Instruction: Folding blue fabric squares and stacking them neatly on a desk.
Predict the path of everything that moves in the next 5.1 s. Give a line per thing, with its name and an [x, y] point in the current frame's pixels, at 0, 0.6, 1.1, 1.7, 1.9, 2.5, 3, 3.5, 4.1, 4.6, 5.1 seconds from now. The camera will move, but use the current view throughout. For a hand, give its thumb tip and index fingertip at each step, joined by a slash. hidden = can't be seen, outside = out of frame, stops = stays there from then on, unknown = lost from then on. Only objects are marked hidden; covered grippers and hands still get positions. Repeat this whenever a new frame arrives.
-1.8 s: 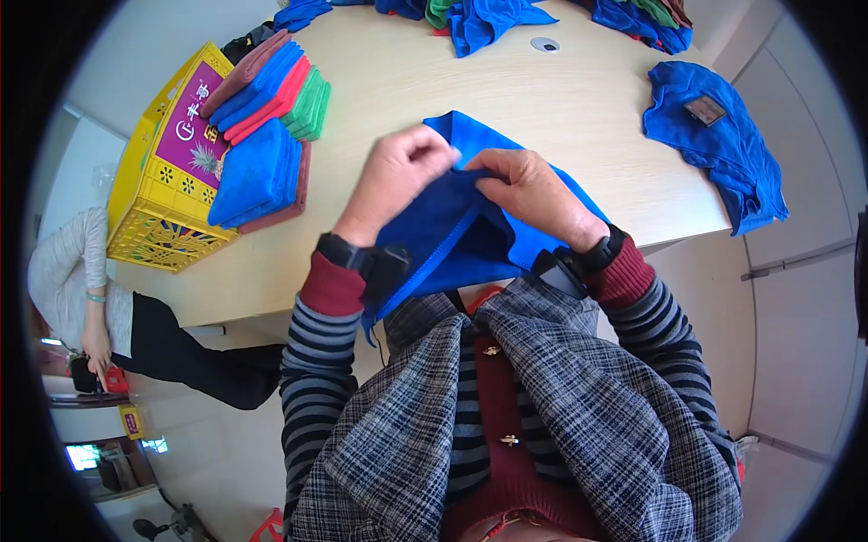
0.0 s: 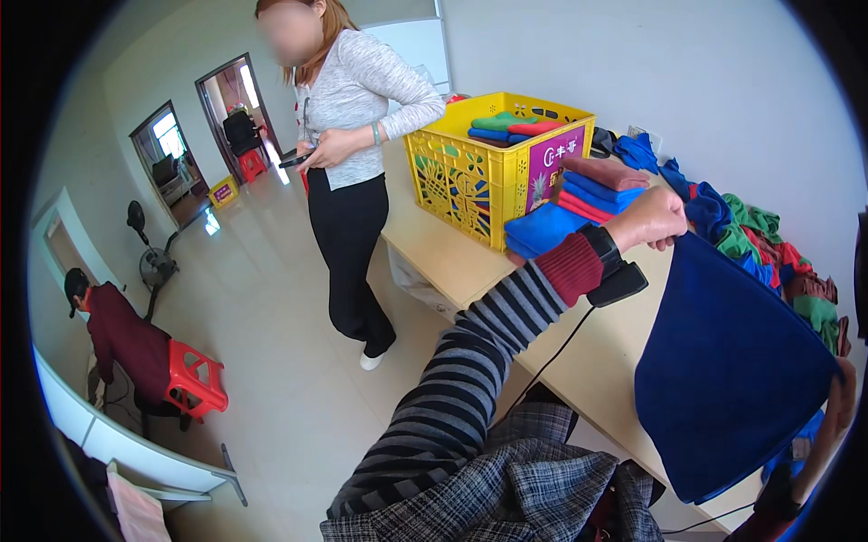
blue microfiber towel: [726, 366] [744, 296] [677, 359] [666, 352] [659, 368] [633, 371] [631, 371] [633, 373] [635, 370] [672, 325] [666, 350]
left hand: [674, 229]/[671, 235] [668, 194]/[673, 200] [622, 388]/[635, 376] [624, 307]/[624, 306] [596, 302]/[597, 305] [556, 340]/[557, 342] [557, 343]/[556, 347] [557, 345]/[556, 349] [556, 334]/[558, 339] [577, 249]/[585, 245] [601, 212]/[609, 208]
right hand: [816, 428]/[818, 416] [813, 335]/[817, 323] [643, 410]/[646, 403] [699, 410]/[702, 403] [704, 418]/[705, 410] [688, 414]/[691, 408] [682, 422]/[686, 414] [685, 418]/[685, 413] [689, 407]/[691, 404] [759, 370]/[762, 368] [787, 363]/[787, 353]

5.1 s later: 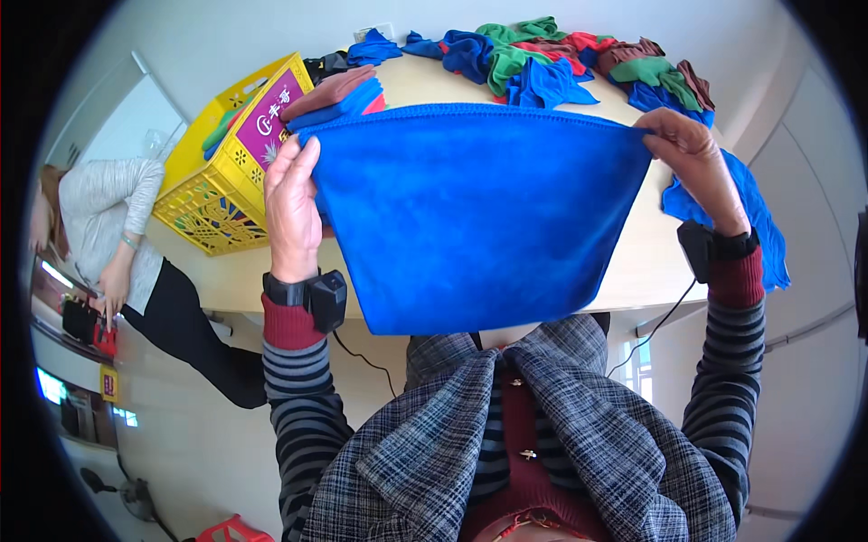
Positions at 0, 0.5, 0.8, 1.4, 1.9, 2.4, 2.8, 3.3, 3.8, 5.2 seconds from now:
blue microfiber towel: [475, 217] [505, 118] [508, 184] [501, 241] [502, 233] [501, 225] [502, 231] [492, 246] stops
left hand: [306, 140]/[314, 128] [368, 66]/[370, 62] [376, 201]/[379, 192] [395, 293]/[403, 282] [539, 306]/[558, 275] [538, 306]/[557, 278] [544, 305]/[563, 277] [467, 195]/[468, 176] [435, 192]/[428, 170] [413, 268]/[409, 236]
right hand: [646, 138]/[638, 128] [641, 73]/[641, 63] [618, 227]/[615, 220] [588, 281]/[585, 276] [578, 168]/[570, 182] [578, 149]/[563, 159] [572, 159]/[577, 161] [505, 199]/[522, 176] [537, 198]/[552, 174] [551, 286]/[562, 250]

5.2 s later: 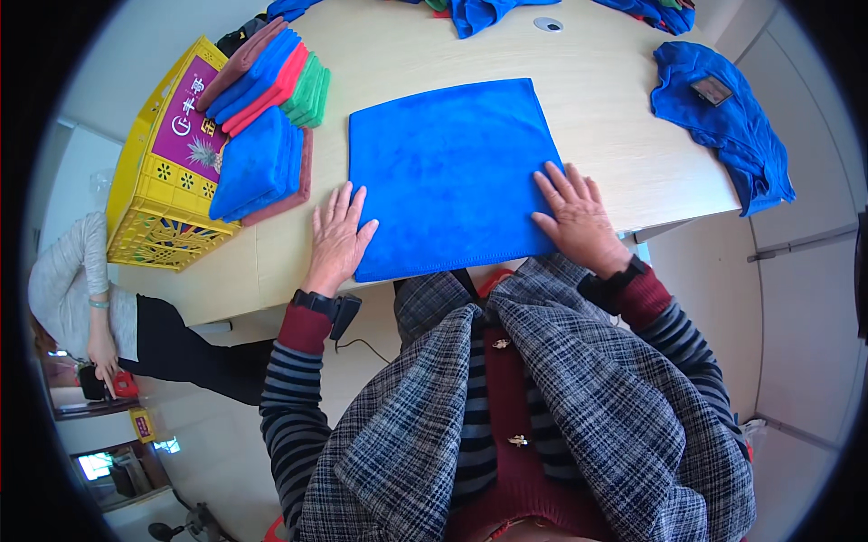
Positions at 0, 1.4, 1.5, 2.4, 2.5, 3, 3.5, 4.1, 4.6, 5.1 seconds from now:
blue microfiber towel: [452, 179] [458, 176] [455, 175] [458, 169] [451, 170] [439, 169] [434, 171] [432, 170] [440, 178] [441, 181]
left hand: [374, 223]/[362, 188] [399, 125]/[384, 103] [393, 123]/[377, 102] [386, 143]/[369, 119] [407, 169]/[390, 138] [416, 225]/[394, 195] [445, 239]/[422, 199] [434, 268]/[405, 223] [393, 281]/[383, 249] [344, 262]/[342, 249]
right hand: [533, 214]/[540, 171] [480, 106]/[488, 80] [490, 102]/[500, 77] [513, 120]/[518, 87] [487, 159]/[488, 118] [527, 206]/[518, 171] [528, 205]/[522, 164] [538, 219]/[533, 177] [563, 240]/[540, 200] [571, 203]/[556, 192]

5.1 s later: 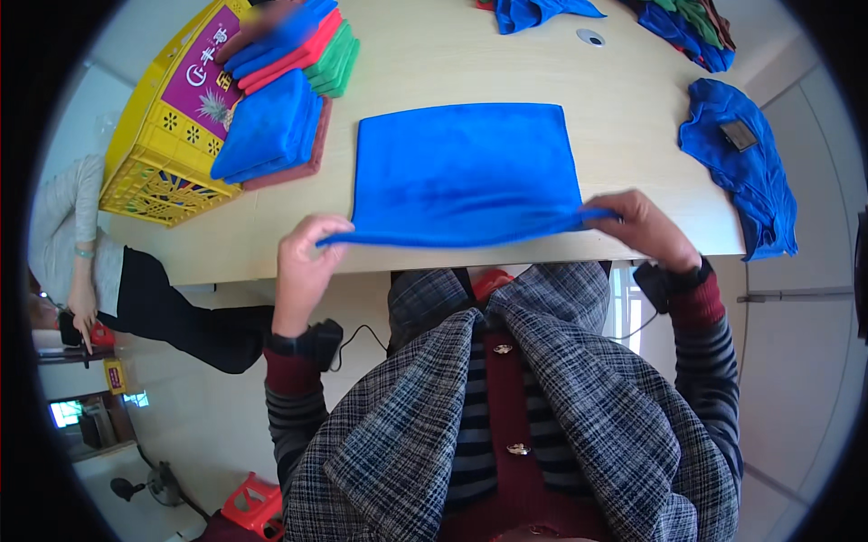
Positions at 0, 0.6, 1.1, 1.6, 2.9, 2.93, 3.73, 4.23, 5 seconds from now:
blue microfiber towel: [464, 176] [464, 148] [463, 153] [464, 166] [468, 165] [468, 165] [466, 165] [470, 167] [479, 166]
left hand: [347, 244]/[348, 230] [363, 144]/[352, 134] [358, 176]/[342, 155] [361, 200]/[348, 174] [466, 226]/[464, 184] [461, 218]/[460, 177] [399, 190]/[373, 159] [456, 225]/[453, 186] [498, 149]/[498, 134]
right hand: [590, 221]/[577, 207] [562, 120]/[562, 121] [564, 158]/[568, 134] [575, 165]/[581, 137] [455, 181]/[459, 142] [448, 187]/[452, 146] [547, 152]/[560, 119] [497, 200]/[500, 161] [571, 172]/[575, 145]

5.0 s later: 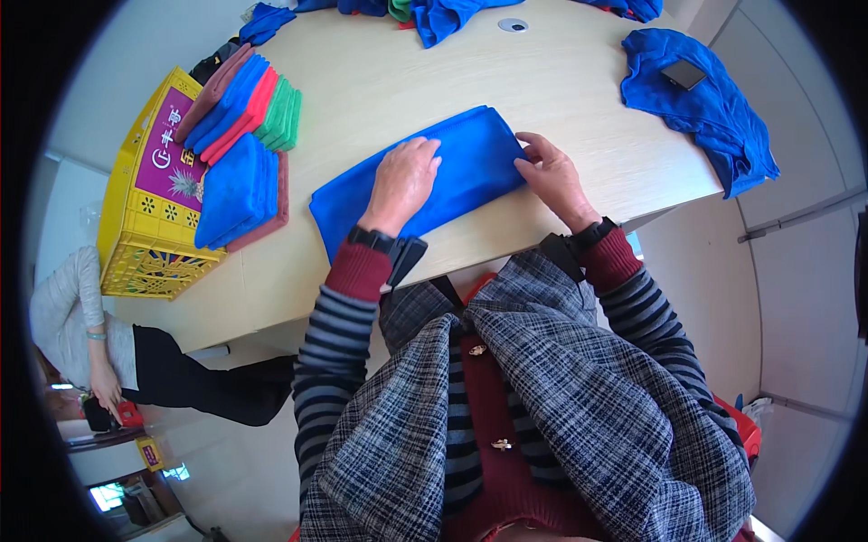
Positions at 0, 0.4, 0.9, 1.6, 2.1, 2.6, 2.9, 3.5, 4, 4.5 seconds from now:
blue microfiber towel: [427, 183] [431, 177] [434, 180] [424, 179] [408, 196] [404, 196] [410, 193] [411, 192] [414, 189] [399, 188]
left hand: [440, 163]/[437, 148] [466, 128]/[452, 124] [464, 128]/[449, 126] [418, 149]/[403, 135] [336, 200]/[323, 188] [477, 239]/[472, 200] [418, 256]/[399, 215] [342, 232]/[324, 236] [330, 217]/[335, 212] [336, 172]/[341, 169]
right hand: [516, 163]/[514, 136] [516, 170]/[510, 140] [520, 170]/[512, 138] [448, 167]/[455, 132] [451, 169]/[455, 131] [458, 166]/[461, 130] [468, 163]/[470, 129] [409, 225]/[407, 173] [406, 244]/[416, 178] [379, 275]/[381, 210]

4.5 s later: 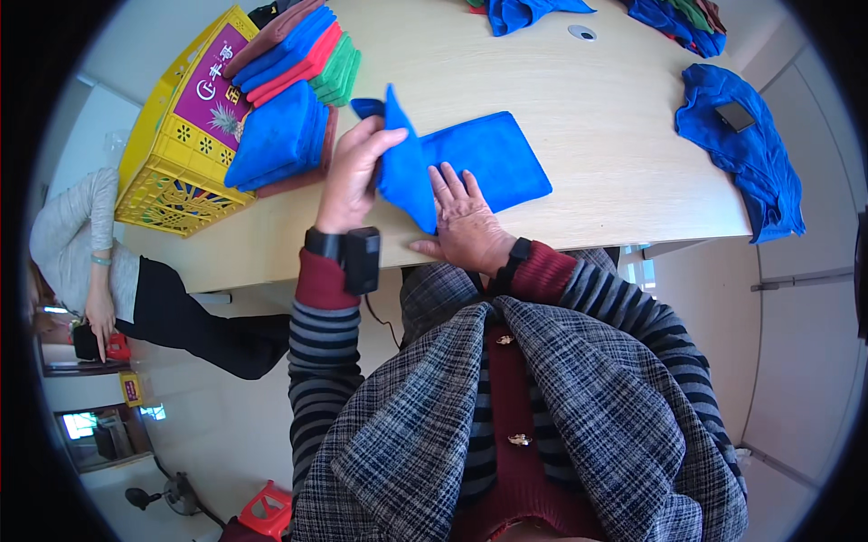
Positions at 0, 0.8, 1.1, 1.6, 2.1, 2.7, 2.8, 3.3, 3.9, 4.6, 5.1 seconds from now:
blue microfiber towel: [454, 163] [497, 164] [487, 161] [493, 159] [482, 173] [480, 174] [486, 176] [499, 181] [494, 180] stops
left hand: [398, 132]/[402, 131] [489, 128]/[479, 137] [465, 182]/[454, 152] [475, 194]/[465, 149] [469, 203]/[457, 161] [435, 143]/[430, 140] [437, 150]/[430, 149] [435, 160]/[427, 161] [492, 215]/[481, 185] [502, 263]/[521, 225] [503, 258]/[521, 228]
right hand: [414, 246]/[428, 182] [450, 262]/[447, 214] [453, 267]/[450, 216] [438, 212]/[439, 179] unknown

